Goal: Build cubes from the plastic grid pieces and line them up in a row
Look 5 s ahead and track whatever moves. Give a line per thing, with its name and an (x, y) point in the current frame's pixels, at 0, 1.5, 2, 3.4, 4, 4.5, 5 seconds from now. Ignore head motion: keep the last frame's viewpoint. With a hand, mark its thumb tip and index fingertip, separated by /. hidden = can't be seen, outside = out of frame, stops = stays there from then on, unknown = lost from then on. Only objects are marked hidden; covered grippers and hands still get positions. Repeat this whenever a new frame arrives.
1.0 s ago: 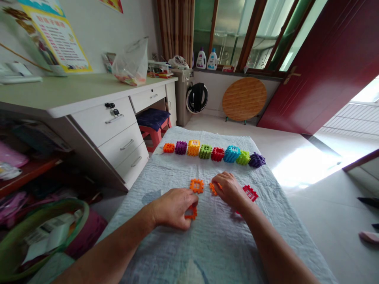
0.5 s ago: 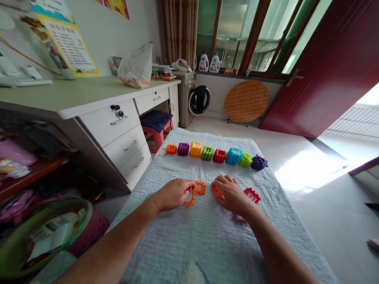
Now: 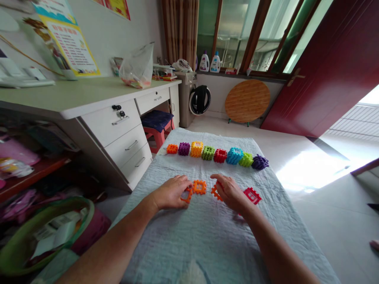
orange square grid piece: (187, 195) (212, 188) (220, 191) (173, 144) (175, 144) hidden hidden
orange square grid piece: (200, 187) (216, 190) (220, 192) (173, 145) (174, 146) hidden hidden
orange square grid piece: (217, 192) (221, 192) (221, 194) (173, 147) (174, 147) hidden hidden
left hand: (187, 206)/(193, 191) (214, 199)/(217, 186) (217, 200)/(219, 191) (171, 149)/(175, 144) (170, 150)/(174, 147) (174, 152)/(178, 138) (210, 198)/(214, 183)
right hand: (217, 184)/(210, 179) (248, 166)/(245, 163) (244, 168)/(242, 165) (233, 174)/(229, 171) (233, 173)/(230, 171) (250, 167)/(248, 167) (248, 192)/(246, 186)

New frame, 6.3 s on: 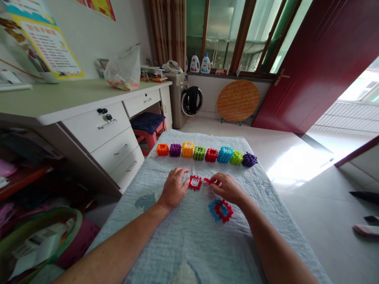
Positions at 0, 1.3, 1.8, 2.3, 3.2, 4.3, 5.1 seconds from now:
red grid piece with white window: (195, 182) (194, 183) (194, 183) (194, 183) (194, 183) (198, 176) (212, 152)
red square grid piece: (210, 181) (212, 184) (212, 184) (212, 184) (210, 183) (199, 175) (212, 151)
red grid piece with white window: (223, 210) (221, 184) (222, 184) (222, 181) (211, 182) (195, 175) (209, 149)
left hand: (188, 180)/(190, 173) (188, 184)/(191, 176) (188, 185)/(191, 177) (188, 185)/(192, 177) (188, 185)/(192, 177) (181, 185)/(188, 174) (184, 185)/(190, 175)
right hand: (213, 186)/(211, 187) (221, 184)/(220, 179) (223, 187)/(223, 177) (220, 187)/(221, 178) (211, 188)/(211, 181) (198, 180)/(199, 171) (213, 155)/(213, 150)

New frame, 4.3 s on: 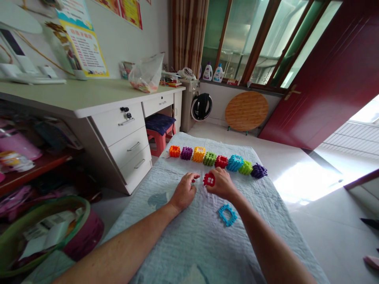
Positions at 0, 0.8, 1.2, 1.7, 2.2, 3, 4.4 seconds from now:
red grid piece with white window: (209, 181) (222, 159) hidden hidden hidden hidden hidden
red square grid piece: (209, 180) (222, 158) hidden hidden hidden hidden hidden
red grid piece with white window: (210, 179) (223, 157) hidden hidden hidden hidden hidden
blue square frame piece: (227, 215) (227, 215) (227, 215) (224, 211) (223, 192) (229, 197) hidden
right hand: (208, 185)/(210, 176) (223, 162)/(223, 157) (230, 166)/(229, 157) (222, 226)/(220, 201) (223, 197)/(225, 186) (232, 201)/(226, 191) (269, 179)/(266, 177)

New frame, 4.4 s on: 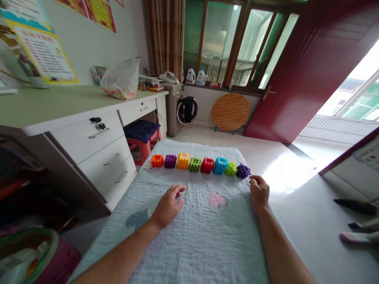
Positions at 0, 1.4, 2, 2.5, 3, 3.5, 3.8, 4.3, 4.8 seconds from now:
stack of orange grid pieces: (157, 161) (157, 161) (157, 161) (157, 161) (157, 161) (160, 160) (158, 162) (183, 203) (183, 203)
stack of dark violet grid pieces: (243, 171) (243, 171) (241, 176) (240, 181) (201, 198) (197, 228) stops
left hand: (180, 199)/(186, 190) (181, 200)/(186, 190) (181, 200)/(187, 191) (181, 200)/(187, 191) (172, 174)/(171, 161) (156, 167)/(161, 161) (161, 172)/(162, 162) (178, 163)/(175, 152) (172, 169)/(173, 162)
right hand: (252, 179)/(249, 176) (255, 172)/(252, 171) (237, 173)/(240, 175) (234, 180)/(240, 174) (211, 191)/(212, 181) (214, 191)/(213, 186) (215, 192)/(213, 186) (222, 184)/(221, 181) (226, 174)/(227, 161)

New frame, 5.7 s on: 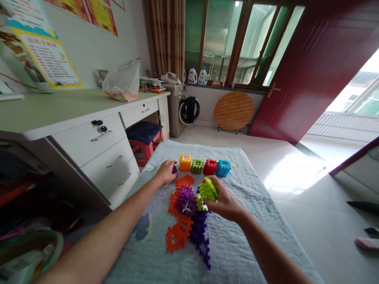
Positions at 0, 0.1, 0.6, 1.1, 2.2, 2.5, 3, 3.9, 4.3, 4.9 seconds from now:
stack of yellow grid pieces: (185, 163) (185, 163) (185, 163) (187, 163) (193, 188) (188, 189) (173, 192) (169, 226) stops
stack of blue grid pieces: (223, 168) (223, 168) (223, 168) (223, 167) (212, 188) (208, 192) (197, 194) (216, 189) stops
stack of lime grid pieces: (207, 192) (202, 198) (207, 204) (232, 238) stops
left hand: (178, 175)/(178, 164) (177, 175)/(178, 167) (193, 194)/(195, 179) (187, 171)/(190, 150) (200, 197)/(201, 179) (194, 193)/(189, 176) (182, 198)/(168, 178) (195, 173)/(196, 157) (197, 177)/(200, 159) (201, 175)/(203, 156)
right hand: (207, 203)/(205, 183) (206, 208)/(201, 189) (212, 203)/(209, 184) (221, 174)/(229, 155) (220, 198)/(213, 183) (218, 206)/(208, 192) (196, 225)/(187, 206) (212, 169)/(214, 155) (209, 176)/(208, 161) (212, 175)/(211, 158)

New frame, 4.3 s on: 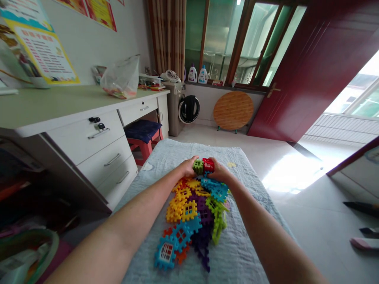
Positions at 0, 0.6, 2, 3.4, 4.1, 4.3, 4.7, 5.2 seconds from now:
stack of green grid pieces: (198, 166) (199, 162) (177, 193) (199, 187) hidden hidden hidden hidden
stack of red grid pieces: (208, 165) (212, 163) (204, 184) hidden (214, 178) (215, 177) (219, 187) hidden
stack of blue grid pieces: (216, 189) (216, 189) (220, 188) (227, 192) (225, 205) (229, 210) (237, 220) (237, 220)
left hand: (196, 177)/(200, 158) (201, 175)/(203, 156) (176, 196)/(173, 189) (203, 189)/(200, 169) (212, 191)/(211, 166) (217, 191)/(217, 169) (222, 192)/(225, 175) (183, 218)/(184, 188)
right hand: (209, 176)/(208, 160) (211, 175)/(211, 157) (214, 208)/(214, 199) (224, 194)/(224, 184) (223, 189)/(226, 178) (221, 192)/(226, 175) (231, 192)/(227, 188) (230, 210)/(227, 181)

